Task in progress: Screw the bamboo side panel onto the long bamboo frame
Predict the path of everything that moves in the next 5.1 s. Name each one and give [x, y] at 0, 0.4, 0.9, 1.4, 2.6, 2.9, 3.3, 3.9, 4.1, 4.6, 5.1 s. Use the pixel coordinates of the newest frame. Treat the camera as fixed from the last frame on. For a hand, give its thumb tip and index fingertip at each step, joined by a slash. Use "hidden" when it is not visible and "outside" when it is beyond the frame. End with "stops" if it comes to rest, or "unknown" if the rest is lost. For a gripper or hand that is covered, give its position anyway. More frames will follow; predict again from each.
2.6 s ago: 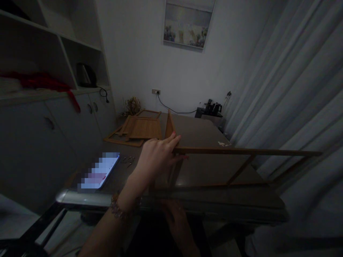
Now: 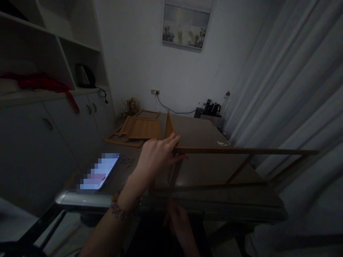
right hand: [170, 199]/[166, 218] [171, 199]/[167, 218] [170, 204]/[169, 204] [171, 207]/[168, 199] [173, 209]/[166, 203] [175, 207]/[165, 200] [175, 208]/[165, 197] [171, 206]/[165, 197] [171, 205]/[169, 192] [170, 207]/[166, 200] [171, 208]/[165, 195]

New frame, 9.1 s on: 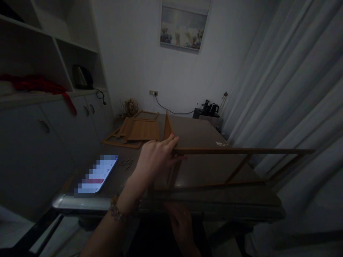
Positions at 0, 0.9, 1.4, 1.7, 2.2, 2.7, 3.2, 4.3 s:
right hand: [170, 211]/[163, 205] [172, 207]/[169, 198] [172, 208]/[172, 202] [172, 211]/[164, 204] [168, 214]/[162, 202] [169, 211]/[164, 206] [173, 209]/[167, 201] [171, 209]/[168, 202]

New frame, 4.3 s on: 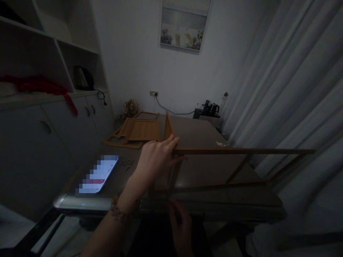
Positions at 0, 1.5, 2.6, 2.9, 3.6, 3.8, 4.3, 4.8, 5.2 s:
right hand: [172, 209]/[169, 202] [174, 209]/[168, 206] [175, 209]/[171, 205] [175, 208]/[171, 205] [174, 208]/[170, 206] [173, 209]/[169, 207] [168, 210]/[165, 209] [168, 210]/[164, 208] [166, 209]/[165, 203]

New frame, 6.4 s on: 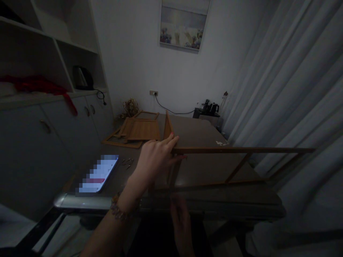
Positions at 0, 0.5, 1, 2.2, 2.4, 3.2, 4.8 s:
left hand: [182, 156]/[178, 138] [182, 156]/[178, 137] [182, 156]/[178, 137] [182, 156]/[178, 138] [181, 156]/[178, 137] [180, 157]/[178, 138] [170, 154]/[178, 139]
right hand: [174, 206]/[174, 197] [173, 208]/[170, 204] [172, 209]/[167, 205] [167, 210]/[163, 203] [166, 210]/[160, 199] [170, 208]/[169, 211] unknown

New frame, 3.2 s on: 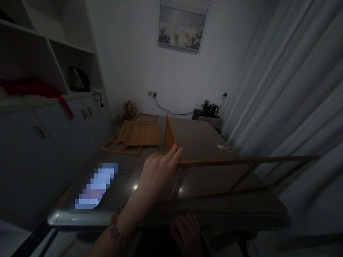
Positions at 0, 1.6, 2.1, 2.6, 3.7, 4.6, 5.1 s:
left hand: [184, 169]/[182, 149] [173, 166]/[182, 150] [178, 167]/[180, 150] [182, 169]/[181, 148] stops

